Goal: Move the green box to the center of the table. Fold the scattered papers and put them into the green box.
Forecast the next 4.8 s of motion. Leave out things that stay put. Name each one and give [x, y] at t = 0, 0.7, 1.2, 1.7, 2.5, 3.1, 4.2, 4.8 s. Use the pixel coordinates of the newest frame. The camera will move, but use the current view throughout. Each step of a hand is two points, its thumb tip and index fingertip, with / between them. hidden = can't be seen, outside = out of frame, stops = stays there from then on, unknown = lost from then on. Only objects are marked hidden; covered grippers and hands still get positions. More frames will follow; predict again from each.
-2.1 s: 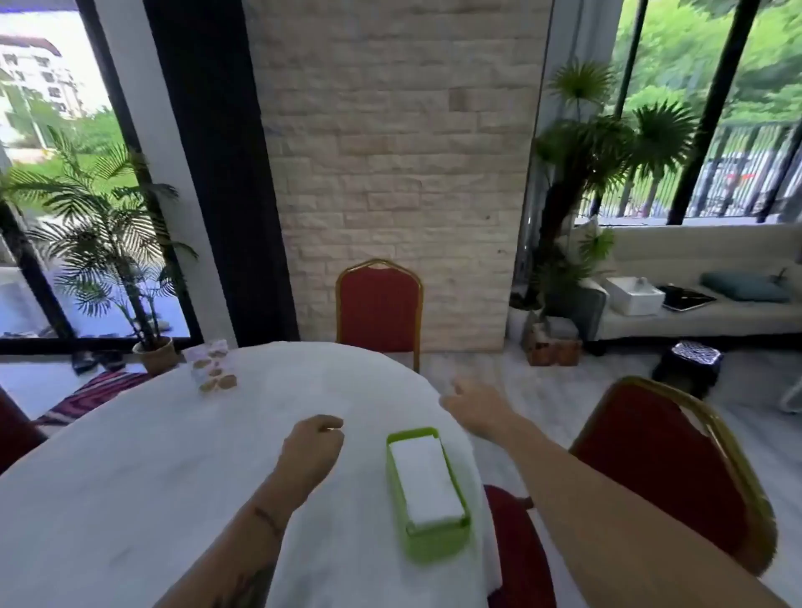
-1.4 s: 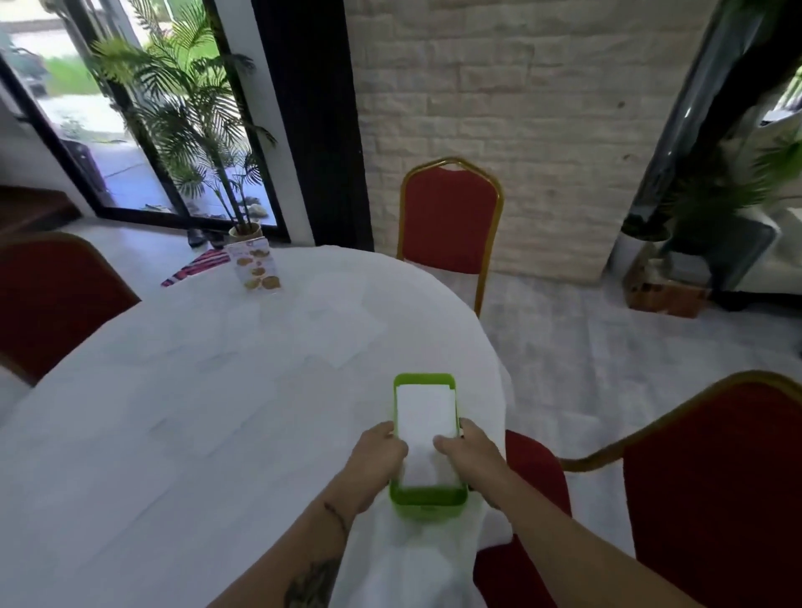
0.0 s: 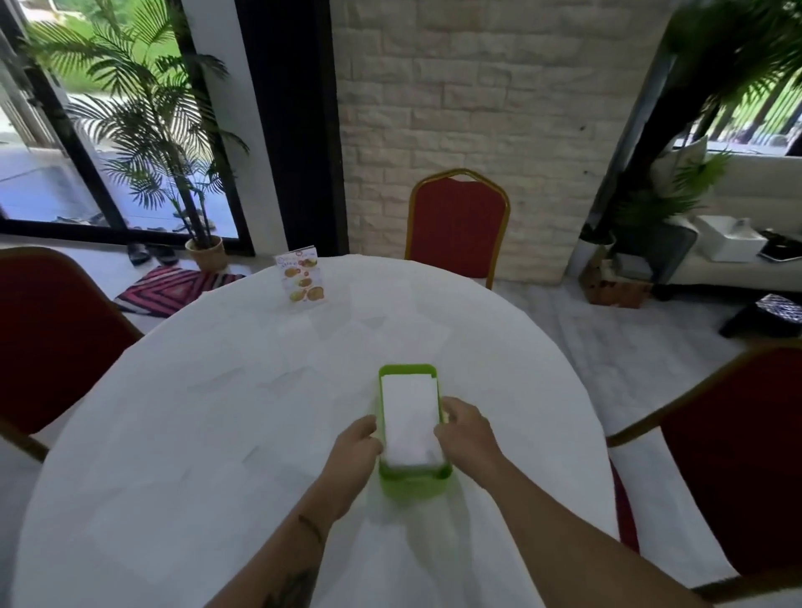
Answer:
white paper napkin: hidden [276, 538] [288, 556] [276, 575] [292, 567] [408, 425] [416, 418] [416, 418]
white paper napkin: [320, 404] [320, 404] [320, 404] [320, 404] [320, 404] [320, 404] [311, 426] [302, 499]
left hand: [377, 452]/[393, 425] [244, 581]/[225, 536] outside/[280, 558] outside/[214, 591] [274, 599]/[265, 552] [389, 464]/[377, 432] [308, 490]/[307, 440] [254, 567]/[286, 523]
right hand: [444, 433]/[434, 405] [330, 531]/[320, 501] [319, 552]/[336, 518] [275, 598]/[284, 565] [300, 546]/[296, 558] [437, 432]/[429, 432] [347, 450]/[336, 423] [345, 562]/[364, 501]

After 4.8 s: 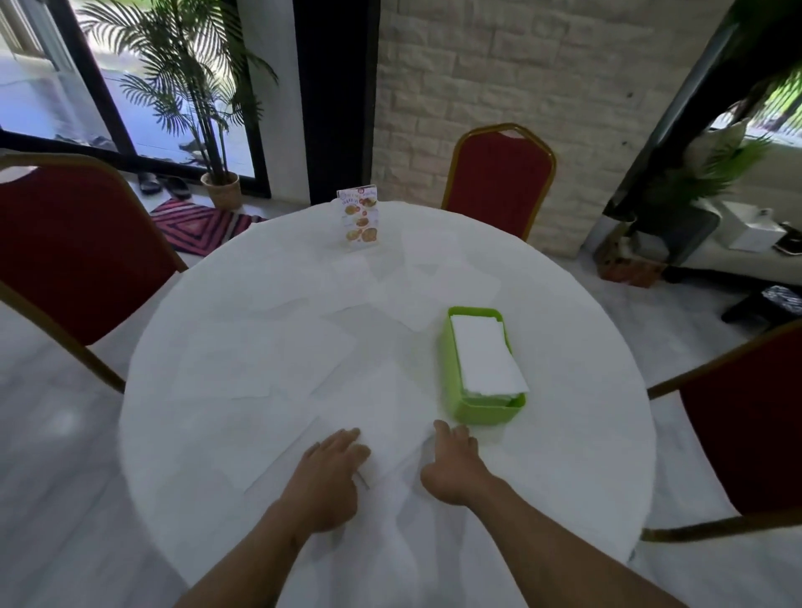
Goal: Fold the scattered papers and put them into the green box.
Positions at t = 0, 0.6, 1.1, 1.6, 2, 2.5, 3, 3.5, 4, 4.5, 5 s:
white paper napkin: [376, 420] [377, 452] [357, 469] [360, 486] [418, 359] [467, 363] [468, 352] [466, 355] [486, 358] stops
white paper napkin: [251, 436] [251, 436] [251, 436] [251, 436] [251, 436] [251, 436] [251, 436] [251, 436] [251, 436] [298, 447] [362, 462]
left hand: [347, 470]/[370, 437] [328, 485]/[354, 480] [305, 501]/[323, 460] [311, 516]/[338, 472] [370, 413]/[382, 382] [446, 398]/[454, 359] [470, 384]/[465, 347] [470, 387]/[462, 349] [330, 439]/[306, 397] [312, 495]/[298, 443] [357, 517]/[365, 460]
right hand: [430, 471]/[438, 425] [418, 447]/[409, 437] [386, 489]/[392, 452] [369, 478]/[369, 488] [444, 358]/[444, 361] [509, 368]/[504, 351] [490, 390]/[482, 361] [479, 385]/[477, 353] [427, 434]/[402, 399] [401, 469]/[391, 439] [397, 467]/[405, 447]

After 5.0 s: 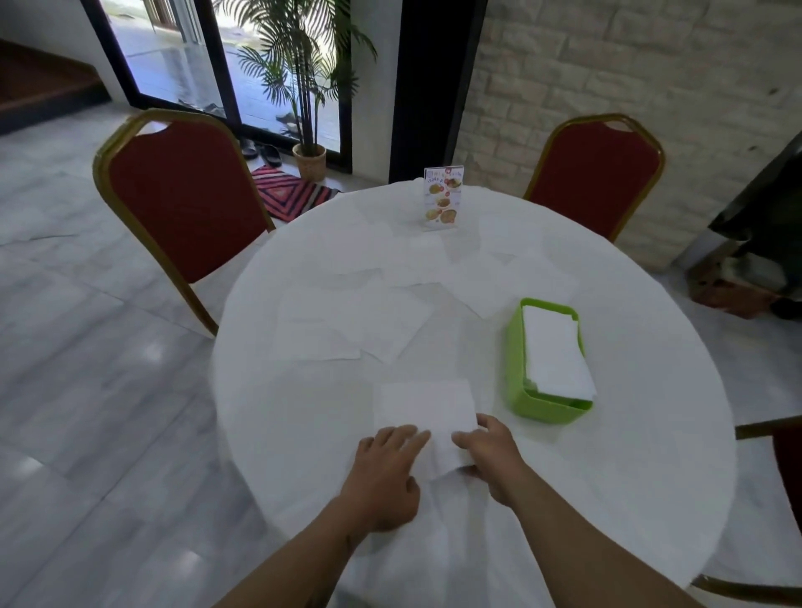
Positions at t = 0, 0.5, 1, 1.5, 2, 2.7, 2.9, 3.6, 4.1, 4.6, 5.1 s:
white paper napkin: [424, 424] [425, 438] [431, 452] [432, 456] [522, 363] [544, 352] [542, 349] [549, 341] [561, 359] stops
white paper napkin: [391, 322] [391, 322] [391, 322] [391, 322] [391, 322] [391, 322] [391, 322] [391, 322] [391, 322] [391, 322] [405, 338]
left hand: [412, 472]/[424, 423] [373, 450]/[370, 397] [393, 498]/[406, 462] [404, 474]/[421, 435] [461, 392]/[475, 358] [561, 392]/[541, 342] [552, 387]/[545, 344] [538, 368]/[544, 343] [387, 349]/[393, 326] [324, 356]/[328, 318] [376, 383]/[394, 357]
right hand: [454, 437]/[463, 421] [441, 453]/[443, 434] [448, 459]/[454, 436] [450, 460]/[446, 459] [566, 348]/[565, 351] [585, 353]/[583, 345] [571, 377]/[564, 357] [561, 365]/[557, 340] [446, 356]/[445, 332] [396, 377]/[401, 356] [427, 386]/[438, 363]

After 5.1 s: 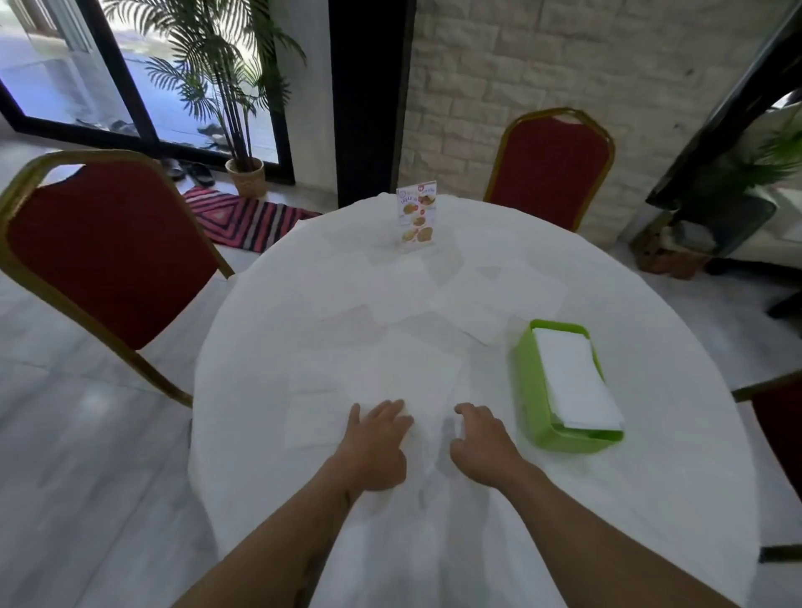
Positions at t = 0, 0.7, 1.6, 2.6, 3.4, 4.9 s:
white paper napkin: [414, 382] [430, 416] [442, 441] [453, 442] [469, 493] [589, 372]
left hand: [398, 449]/[410, 410] [378, 441]/[362, 390] [413, 425]/[408, 384] [418, 459]/[423, 422] [420, 487]/[444, 458] [569, 407]/[556, 369]
right hand: [457, 442]/[458, 409] [474, 446]/[470, 437] [492, 468]/[483, 457] [495, 485]/[502, 447] [483, 472]/[482, 479] [593, 404]/[585, 379]

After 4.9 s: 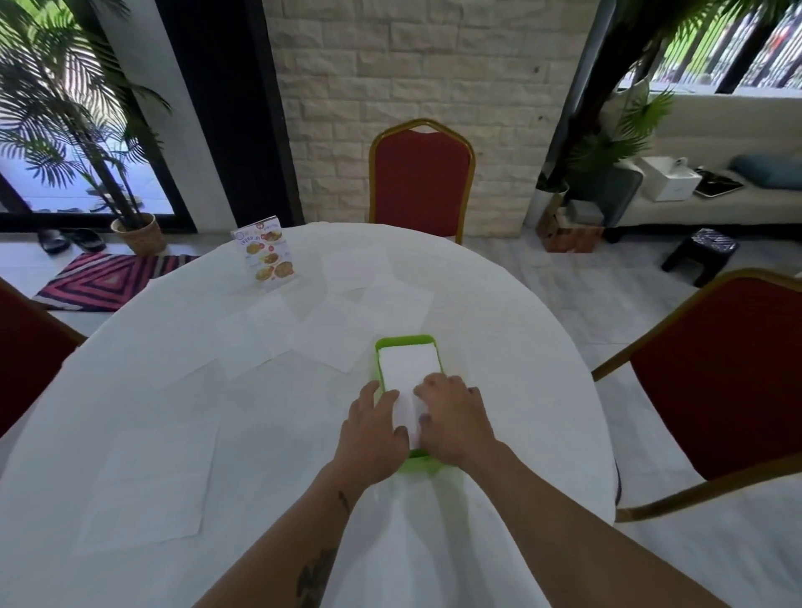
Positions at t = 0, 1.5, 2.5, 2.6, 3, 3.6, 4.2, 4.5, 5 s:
white paper napkin: [411, 386] [397, 406] [397, 406] [397, 406] [397, 406] [397, 406] hidden hidden hidden
white paper napkin: [150, 486] [294, 514] [293, 513] [286, 523] [268, 527] [269, 536] [402, 386] [411, 390] [409, 386]
left hand: [403, 426]/[392, 387] [251, 569]/[280, 512] [223, 581]/[250, 523] [207, 573]/[233, 525] [196, 581]/[212, 510] [204, 587]/[238, 524] [328, 438]/[342, 400] [390, 429]/[382, 393] [405, 441]/[397, 400]
right hand: [422, 417]/[418, 392] [328, 519]/[337, 498] [326, 512]/[319, 503] [316, 512]/[305, 507] [283, 566]/[291, 522] [283, 545]/[283, 548] [430, 394]/[419, 383] [438, 401]/[438, 382] [433, 446]/[422, 398]

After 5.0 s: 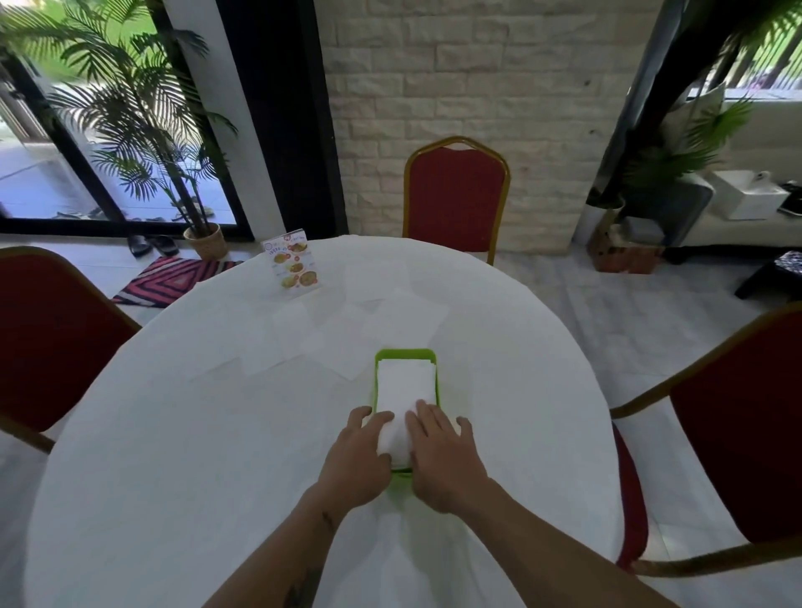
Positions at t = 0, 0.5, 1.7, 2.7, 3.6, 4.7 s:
white paper napkin: [405, 399] [424, 401] [424, 401] [424, 401] [424, 401] hidden
white paper napkin: [209, 345] [209, 345] [202, 371] [261, 492] [227, 529] [408, 407]
left hand: [389, 452]/[388, 411] [313, 408]/[330, 389] [186, 431]/[193, 400] [207, 571]/[243, 531] [153, 586]/[193, 532] [342, 444]/[360, 413]
right hand: [416, 461]/[413, 412] [357, 393]/[356, 363] [243, 422]/[250, 400] [280, 503]/[279, 499] [226, 523]/[223, 519] [424, 411]/[424, 405]

